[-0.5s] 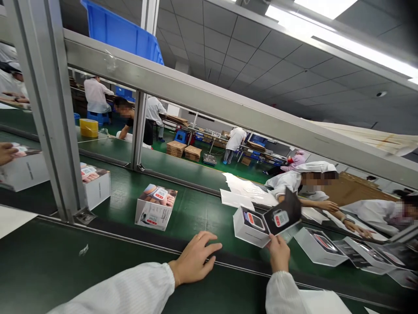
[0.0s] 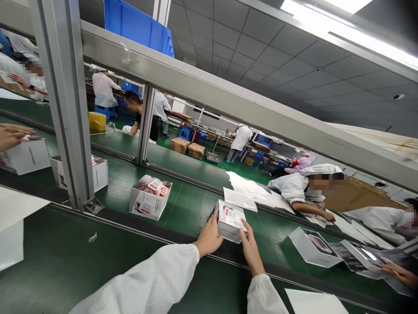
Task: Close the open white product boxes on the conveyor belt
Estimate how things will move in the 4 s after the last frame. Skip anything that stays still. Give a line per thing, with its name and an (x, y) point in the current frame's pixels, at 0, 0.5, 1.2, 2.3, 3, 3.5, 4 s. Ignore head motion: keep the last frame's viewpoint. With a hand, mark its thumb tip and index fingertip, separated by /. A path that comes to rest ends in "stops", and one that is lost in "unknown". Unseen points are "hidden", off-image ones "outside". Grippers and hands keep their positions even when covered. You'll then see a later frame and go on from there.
white product box: (230, 221) (218, 223) (126, 181) stops
left hand: (221, 236)/(222, 209) (216, 227)/(233, 206) (219, 244)/(235, 224) (214, 289)/(236, 272) (217, 289)/(238, 271) (216, 288)/(238, 272) (214, 286)/(234, 271)
right hand: (243, 228)/(243, 220) (227, 217)/(223, 215) (232, 240)/(228, 235) (228, 240)/(224, 237) (229, 240)/(225, 237) (229, 240)/(225, 237) (232, 238)/(229, 234)

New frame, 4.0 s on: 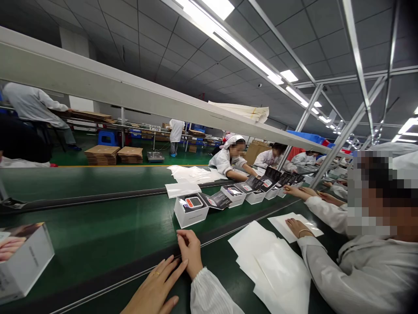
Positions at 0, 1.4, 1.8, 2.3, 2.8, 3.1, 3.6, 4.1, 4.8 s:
white product box: (191, 209) (155, 219) (153, 222) (115, 252) hidden hidden hidden hidden hidden
white product box: (233, 194) (233, 194) (233, 194) (233, 194) (202, 205) (189, 219) (169, 224) (157, 231) (88, 251)
left hand: (173, 294)/(187, 264) (153, 230)/(155, 207) (152, 235)/(166, 201) (141, 246)/(161, 212) (149, 238)/(161, 206) (175, 223)/(186, 202) (160, 241)/(162, 210) (160, 234)/(174, 202) (164, 232)/(174, 203)
right hand: (181, 234)/(178, 231) (174, 217)/(178, 207) (176, 203)/(171, 205) (196, 208)/(198, 204) (215, 197)/(214, 202) (207, 211)/(205, 203) (189, 212)/(189, 205) (176, 215)/(173, 215) unknown

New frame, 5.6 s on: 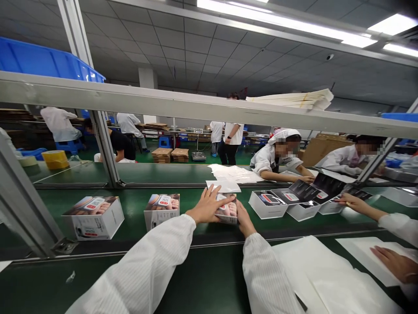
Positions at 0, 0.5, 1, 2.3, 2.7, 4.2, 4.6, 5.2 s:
white product box: (223, 209) (205, 215) (161, 210) stops
white product box: (268, 203) (268, 203) (254, 205) (223, 215) (212, 213) (173, 209) stops
white product box: (302, 208) (302, 208) (302, 208) (302, 208) (302, 208) (229, 213) (214, 213) (197, 212)
white product box: (330, 205) (330, 205) (330, 205) (330, 205) (330, 205) (330, 205) (330, 205) (262, 206)
left hand: (219, 221)/(233, 198) (207, 222)/(215, 195) (227, 222)/(234, 205) (219, 220)/(231, 197) (208, 219)/(219, 195) (232, 221)/(241, 196) (221, 220)/(225, 195) (238, 234)/(245, 214)
right hand: (238, 199)/(233, 197) (254, 206)/(256, 203) (268, 202)/(268, 206) (231, 206)/(229, 207) (283, 210)/(289, 209) unknown

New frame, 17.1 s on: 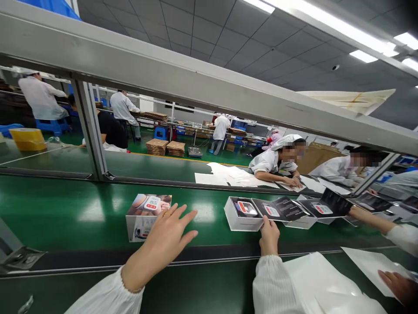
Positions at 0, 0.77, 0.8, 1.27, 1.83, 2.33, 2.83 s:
white product box: (243, 214) (192, 215) (193, 215) (205, 218) (189, 219) (173, 213) (173, 213)
left hand: (193, 231)/(196, 211) (177, 224)/(178, 214) (176, 225)/(176, 220) (195, 235)/(205, 220) (191, 224)/(205, 213) (190, 230)/(201, 213) (192, 234)/(201, 219)
right hand: (265, 214)/(261, 216) (205, 222)/(204, 211) (205, 222)/(203, 211) (223, 211)/(222, 205) (202, 221)/(197, 216) (264, 213)/(263, 212) unknown

